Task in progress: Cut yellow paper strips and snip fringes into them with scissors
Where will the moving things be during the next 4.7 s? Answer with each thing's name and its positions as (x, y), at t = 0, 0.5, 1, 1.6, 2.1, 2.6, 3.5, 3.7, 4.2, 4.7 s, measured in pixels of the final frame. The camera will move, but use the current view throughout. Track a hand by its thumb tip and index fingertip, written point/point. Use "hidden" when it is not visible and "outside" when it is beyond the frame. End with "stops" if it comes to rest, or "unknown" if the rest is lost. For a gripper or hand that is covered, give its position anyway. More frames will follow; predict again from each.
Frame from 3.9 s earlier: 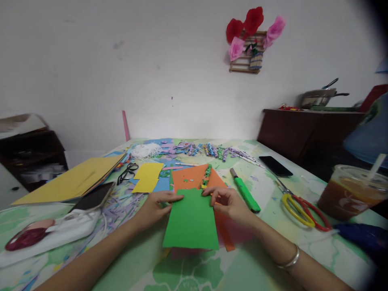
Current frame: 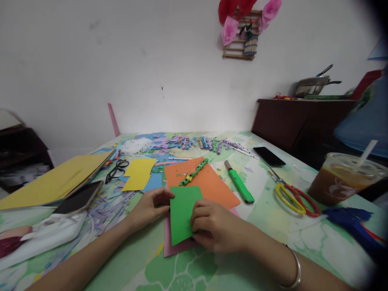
green paper sheet: (185, 213) (186, 215) (186, 215) (186, 214) (242, 150) (237, 159) (241, 159) (245, 158) (246, 175) (246, 175)
small yellow paper sheet: (139, 174) (139, 174) (139, 174) (139, 174) (139, 174) (139, 170) (144, 163) (152, 153) (197, 182) (207, 203)
left hand: (173, 208)/(174, 200) (171, 208)/(173, 208) (172, 206)/(173, 208) (171, 207)/(173, 207) (169, 186)/(170, 184) (158, 174)/(155, 169) (139, 167)/(140, 171) (139, 160)/(138, 160) (181, 187)/(180, 185) (177, 202)/(186, 204)
right hand: (195, 235)/(197, 241) (194, 239)/(199, 243) (193, 241)/(199, 245) (191, 238)/(199, 243) (261, 155)/(257, 156) (251, 157)/(249, 161) (257, 155)/(254, 159) (255, 158)/(252, 163) (217, 174)/(214, 159) (228, 209)/(220, 212)

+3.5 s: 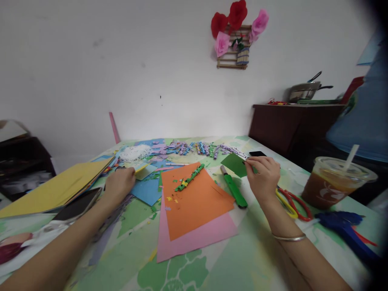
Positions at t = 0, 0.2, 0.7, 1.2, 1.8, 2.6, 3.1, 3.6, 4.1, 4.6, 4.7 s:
green paper sheet: (235, 164) (240, 163) (241, 180) stops
small yellow paper sheet: (139, 171) (147, 161) (184, 188) (195, 213) (194, 210) (193, 209) (188, 201) stops
left hand: (136, 174)/(137, 178) (135, 167)/(135, 167) (173, 193)/(173, 191) (170, 208)/(179, 210) (195, 246)/(204, 246) (173, 211)/(176, 215) (184, 230)/(188, 237) (180, 226)/(181, 231) (178, 214)/(170, 226) (178, 217)/(167, 225) (178, 217)/(167, 225)
right hand: (247, 161)/(245, 164) (246, 163)/(244, 168) (208, 180)/(206, 165) (219, 213)/(210, 217) (220, 230)/(214, 235) (213, 215)/(208, 219) (204, 218)/(202, 221) (208, 214)/(207, 215) (209, 210)/(208, 213) (206, 207)/(207, 209) (206, 208)/(207, 209)

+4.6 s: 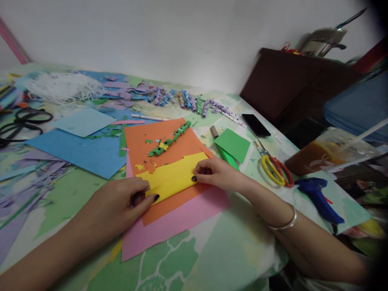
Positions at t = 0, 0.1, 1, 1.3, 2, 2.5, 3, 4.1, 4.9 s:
left hand: (156, 194)/(138, 207) (156, 194)/(137, 207) (155, 195)/(137, 206) (154, 195)/(135, 206) (152, 200)/(184, 191) (153, 201)/(186, 191) (147, 210)/(185, 192) (147, 219)/(165, 205) (172, 222)/(183, 198)
right hand: (194, 177)/(195, 179) (194, 178)/(195, 179) (194, 179)/(196, 181) (196, 180)/(196, 181) (192, 179)/(197, 176) (203, 180)/(200, 181) (201, 190)/(185, 185) (202, 197)/(185, 187) (201, 198)/(184, 188)

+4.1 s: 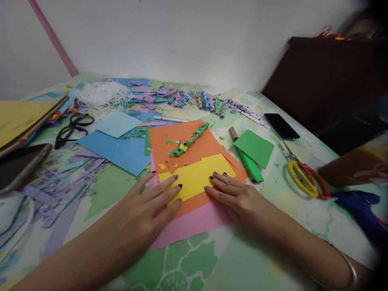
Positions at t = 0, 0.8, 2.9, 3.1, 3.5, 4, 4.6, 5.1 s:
small yellow paper sheet: (195, 179) (196, 176) (202, 182) (207, 179) (207, 181) (231, 225) (234, 226) (232, 221)
green utility knife: (247, 158) (247, 158) (247, 158) (247, 158) (245, 150) (301, 227) (299, 283) (296, 281)
left hand: (171, 217)/(185, 205) (192, 222)/(202, 200) (183, 207)/(186, 200) (203, 196)/(194, 193) (195, 194)/(190, 200) (210, 228)/(209, 225) (206, 228)/(220, 233) (202, 220)/(220, 235)
right hand: (221, 200)/(204, 189) (220, 202)/(203, 190) (369, 216)/(355, 210) (299, 197)/(293, 197) (247, 158)/(248, 151) (334, 268)/(317, 235) outside outside/(320, 287)

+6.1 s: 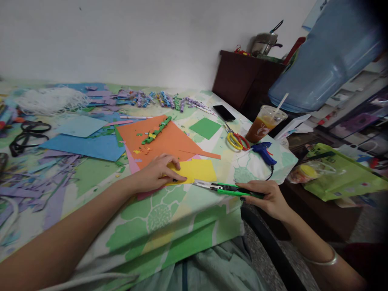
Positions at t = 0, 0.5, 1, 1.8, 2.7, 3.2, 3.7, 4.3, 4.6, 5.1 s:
small yellow paper sheet: (193, 171) (193, 171) (193, 171) (187, 173) (182, 182) stops
green utility knife: (229, 189) (226, 189) (222, 189) (226, 188) (226, 181) (218, 188) (216, 190) (215, 193) (213, 194) (208, 198)
left hand: (175, 176)/(186, 181) (175, 175)/(187, 181) (175, 175)/(187, 181) (176, 169)/(175, 161) (174, 173)/(159, 178) (172, 189)/(164, 179) stops
right hand: (242, 197)/(234, 187) (239, 197)/(233, 187) (237, 196)/(229, 185) (238, 194)/(231, 184) (238, 181)/(233, 175) (234, 187)/(223, 182) (234, 188)/(223, 184) (232, 193)/(222, 187) (230, 194)/(221, 188) (229, 198)/(218, 191)

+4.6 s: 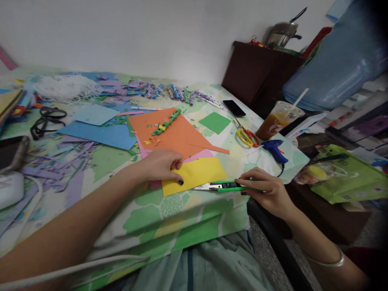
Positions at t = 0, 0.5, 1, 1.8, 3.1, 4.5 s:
small yellow paper sheet: (194, 175) (193, 174) (195, 174) (195, 174) (195, 172) (193, 167)
green utility knife: (227, 186) (222, 189) (219, 191) (216, 192) (260, 188) (221, 188)
left hand: (183, 181)/(176, 170) (182, 181)/(175, 170) (182, 181)/(175, 170) (182, 182)/(175, 170) (176, 186)/(170, 183) (174, 183)/(177, 183)
right hand: (242, 188)/(233, 181) (241, 192)/(231, 184) (237, 193)/(227, 186) (233, 194)/(223, 187) (274, 198)/(272, 188) (239, 188)/(230, 181)

